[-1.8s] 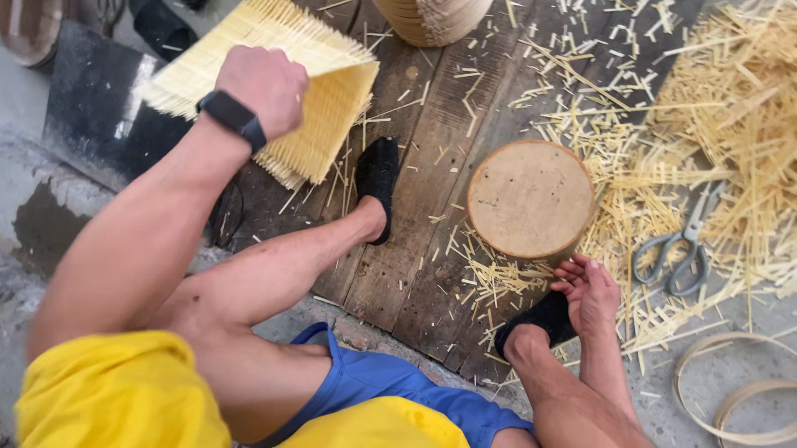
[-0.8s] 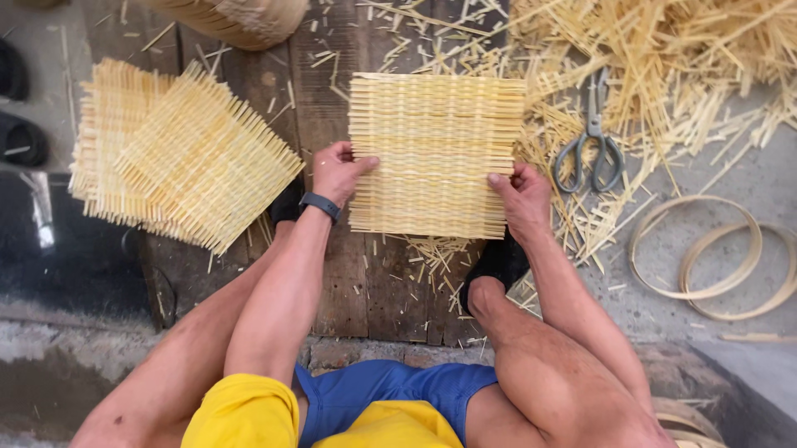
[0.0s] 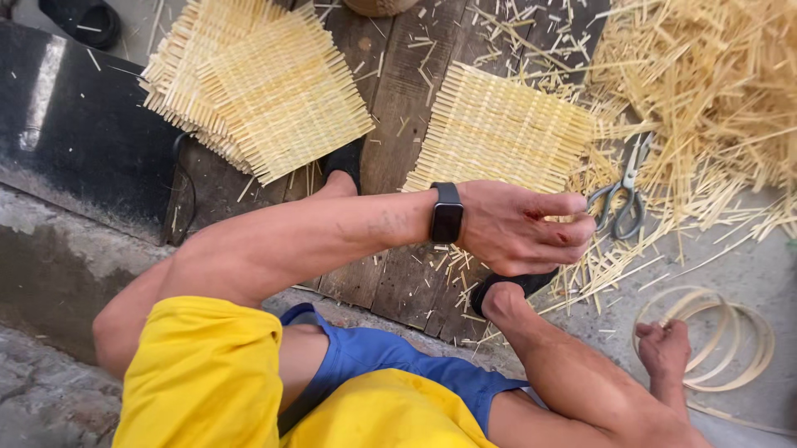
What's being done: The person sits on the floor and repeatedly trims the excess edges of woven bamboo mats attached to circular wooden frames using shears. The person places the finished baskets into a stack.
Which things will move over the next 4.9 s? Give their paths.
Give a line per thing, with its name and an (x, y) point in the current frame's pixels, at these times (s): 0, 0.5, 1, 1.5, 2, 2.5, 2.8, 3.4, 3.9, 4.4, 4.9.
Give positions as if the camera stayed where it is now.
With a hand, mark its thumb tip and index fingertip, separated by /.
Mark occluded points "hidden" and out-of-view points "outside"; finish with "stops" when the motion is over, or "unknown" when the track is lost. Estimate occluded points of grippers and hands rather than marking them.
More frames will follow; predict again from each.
woven bamboo mat: (504, 139) (504, 139) (504, 139) (504, 139) (504, 139) (504, 139) (504, 139) (504, 139) (500, 132) (508, 131) (486, 145)
thin bamboo hoop: (685, 336) (792, 337) (631, 113) (531, 143) (504, 148) (494, 151) (494, 150) (493, 155) (487, 160) (491, 145) (483, 151)
left hand: (538, 253)/(563, 238) (555, 261)/(582, 253) (502, 84)/(535, 96) (456, 76)/(450, 105) (448, 122)/(446, 109) (441, 135)/(438, 123) (442, 132)/(438, 122) (437, 139)/(433, 131) (486, 116)/(484, 98) (505, 92)/(503, 89) (512, 92)/(507, 96)
right hand: (658, 320)/(666, 324) outside (581, 256)/(575, 230) (639, 131)/(632, 106) (558, 165)/(569, 152) (546, 171)/(557, 164) (548, 166)/(558, 160) (539, 174)/(547, 169) (456, 222)/(483, 150) (456, 199)/(457, 143) (504, 127)/(535, 109)

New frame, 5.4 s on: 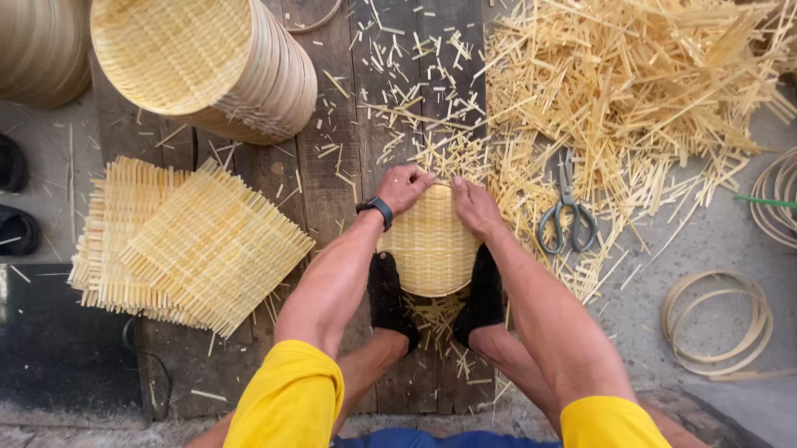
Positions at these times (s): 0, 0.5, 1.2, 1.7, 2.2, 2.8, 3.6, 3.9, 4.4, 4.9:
woven bamboo mat: (431, 239) (429, 248) (423, 253) (442, 244) (449, 249) (455, 256) (458, 258) (458, 256) (449, 254) (452, 253)
round wooden mold with handle: hidden hidden (416, 251) (441, 242) (448, 245) (458, 257) (461, 258) (461, 257) (452, 254) (455, 254)
grey-handled metal shears: (565, 204) (565, 204) (565, 211) (561, 265) (519, 231) (506, 228) (509, 229) (507, 225) (512, 230) (514, 229)
thin bamboo hoop: (431, 240) (428, 248) (417, 253) (441, 244) (448, 248) (456, 256) (460, 258) (460, 257) (451, 254) (454, 254)
left hand: (434, 173)/(424, 180) (443, 227)/(424, 194) (445, 277)/(394, 226) (460, 267)/(449, 208) (469, 269)/(451, 212) (456, 295)/(487, 239) (479, 282)/(478, 232) (472, 290)/(491, 245) (465, 286)/(480, 243) (470, 284)/(461, 223)
right hand: (455, 170)/(456, 185) (527, 190)/(532, 189) (551, 255)/(580, 238) (554, 290)/(576, 289) (541, 245)/(554, 245) (545, 245)/(551, 237) (532, 244)/(551, 236) (538, 241)/(555, 236) (534, 249)/(551, 238) (530, 239)/(550, 232)

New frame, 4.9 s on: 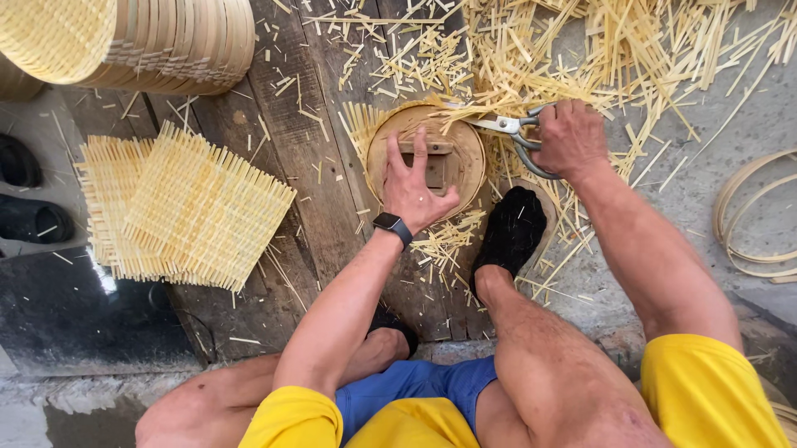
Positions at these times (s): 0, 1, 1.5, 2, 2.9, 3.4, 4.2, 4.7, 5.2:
woven bamboo mat: (423, 162) (425, 164) (423, 170) (423, 168) (435, 169) (439, 178) (428, 167) (423, 144) (422, 137)
round wooden mold with handle: (427, 162) (425, 164) (423, 170) (423, 168) (435, 169) (438, 178) (427, 167) (438, 152) (477, 149)
grey-handled metal shears: (511, 127) (503, 127) (504, 129) (573, 86) (590, 88) stops
thin bamboo hoop: (426, 162) (425, 164) (423, 170) (423, 168) (435, 169) (439, 178) (428, 167) (423, 144) (422, 137)
left hand: (452, 192)/(423, 125) (456, 189)/(439, 127) (437, 209)/(455, 157) (427, 150)/(427, 118) (385, 114)/(380, 110) (388, 162)/(379, 158) (403, 209)/(409, 205) (398, 184)/(392, 165) (374, 137)/(393, 144)
right hand: (529, 134)/(552, 121) (541, 131)/(552, 128) (524, 141)/(552, 123) (552, 131)/(592, 114) (484, 164)/(492, 161) (488, 168)/(493, 167) (473, 187)/(471, 187) (446, 230)/(485, 125) (476, 196)/(506, 124)

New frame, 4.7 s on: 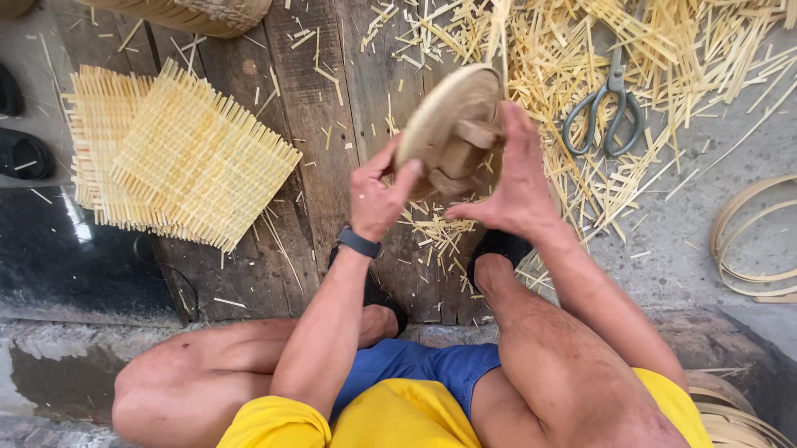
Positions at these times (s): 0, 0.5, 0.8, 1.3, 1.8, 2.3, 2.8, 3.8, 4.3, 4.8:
woven bamboo mat: (442, 124) (438, 118) (408, 130) (439, 76) outside outside outside hidden hidden hidden
woven bamboo mat: (102, 131) (102, 131) (102, 131) (102, 131) (102, 131) (102, 131) (102, 131) (102, 131) (425, 132) (434, 125)
round wooden mold with handle: (456, 134) (498, 136) (607, 116) (606, 135) (604, 134) (609, 134) (580, 120) (434, 133) hidden hidden
thin bamboo hoop: (442, 124) (439, 118) (408, 130) (439, 76) outside outside outside hidden hidden hidden
left hand: (411, 163)/(406, 143) (392, 110)/(406, 122) (347, 99)/(351, 100) (416, 159)/(436, 135) outside outside outside (269, 208)/(243, 179) (427, 231)/(448, 198) (366, 144)/(359, 131)
right hand: (453, 216)/(511, 112) (491, 185)/(530, 113) (578, 145)/(659, 95) (578, 144)/(649, 102) (575, 145)/(647, 102) (580, 145)/(653, 101) (573, 134)/(639, 91) (504, 138)/(499, 137) (503, 140)/(505, 133) (495, 148)/(504, 130)

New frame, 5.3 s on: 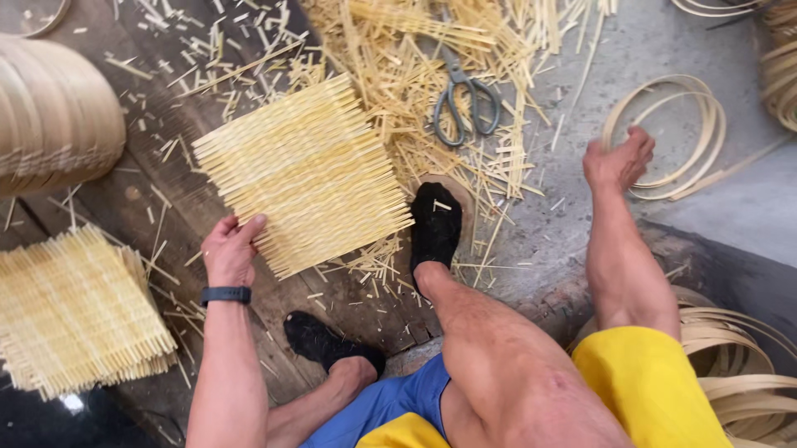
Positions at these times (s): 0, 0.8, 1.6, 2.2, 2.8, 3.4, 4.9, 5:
woven bamboo mat: (304, 174) (309, 193) (309, 193) (309, 193) (309, 193) (309, 193) (301, 165) (314, 166)
thin bamboo hoop: (664, 137) (635, 178) outside outside (235, 297) (288, 221) (300, 226) (309, 223)
thin bamboo hoop: (658, 131) (606, 72) stops
left hand: (261, 217)/(247, 209) (306, 192)/(295, 166) (178, 276)/(218, 281) (150, 254)/(203, 239) (232, 197)/(227, 196) (284, 191)/(273, 181) (281, 128)/(267, 109) (288, 119)/(283, 104)
right hand: (597, 141)/(633, 129) (642, 117)/(634, 118) (396, 155)/(381, 172) (316, 148)/(329, 192) (373, 155)/(374, 142) (385, 147)/(388, 136) (319, 250)/(290, 195) (321, 252)/(293, 202)

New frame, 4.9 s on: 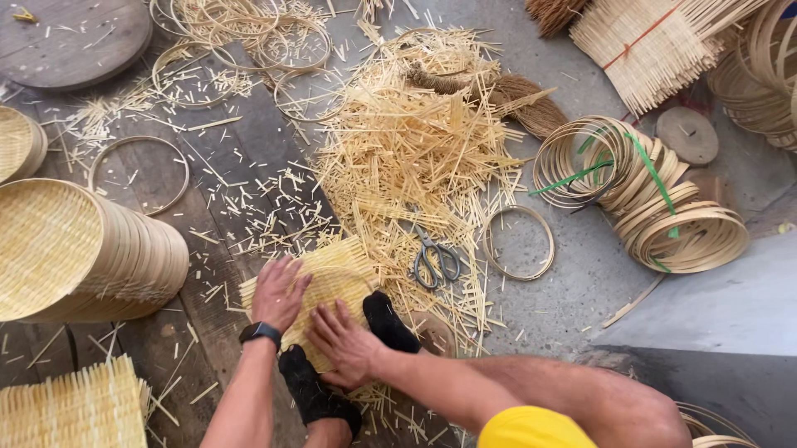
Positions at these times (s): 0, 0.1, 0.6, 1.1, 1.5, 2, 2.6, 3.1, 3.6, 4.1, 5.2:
woven bamboo mat: (318, 299) (327, 300) (329, 295) (328, 289) (326, 287) (336, 317) (338, 309) (341, 307) (331, 318) (333, 312) (349, 293)
round wooden mold with handle: hidden hidden hidden hidden hidden hidden hidden hidden hidden (333, 310) (351, 291)
grey-handled metal shears: (428, 249) (428, 249) (428, 249) (428, 249) (428, 249) (428, 249) (428, 249) (428, 249) (428, 249) (428, 249) (467, 287)
thin bamboo hoop: (326, 317) (333, 319) (333, 308) (333, 302) (330, 304) (339, 319) (341, 313) (343, 310) (333, 318) (334, 312) (352, 293)
left hand: (303, 278)/(294, 266) (311, 271)/(307, 263) (313, 269)/(310, 261) (313, 269)/(312, 260) (309, 266)/(309, 257) (320, 264)/(321, 280) (318, 262)/(311, 291) (309, 260)/(314, 287) (322, 280)/(305, 283) (337, 362)/(337, 340) (375, 305)/(326, 268)
right hand: (318, 377)/(303, 323) (317, 382)/(304, 330) (321, 377)/(307, 329) (320, 363)/(306, 327) (315, 362)/(301, 323) (334, 269)/(350, 262) (337, 253)/(363, 277) (351, 255)/(361, 270) (380, 256)/(391, 254) (454, 287)/(461, 284) (464, 310)/(479, 314)

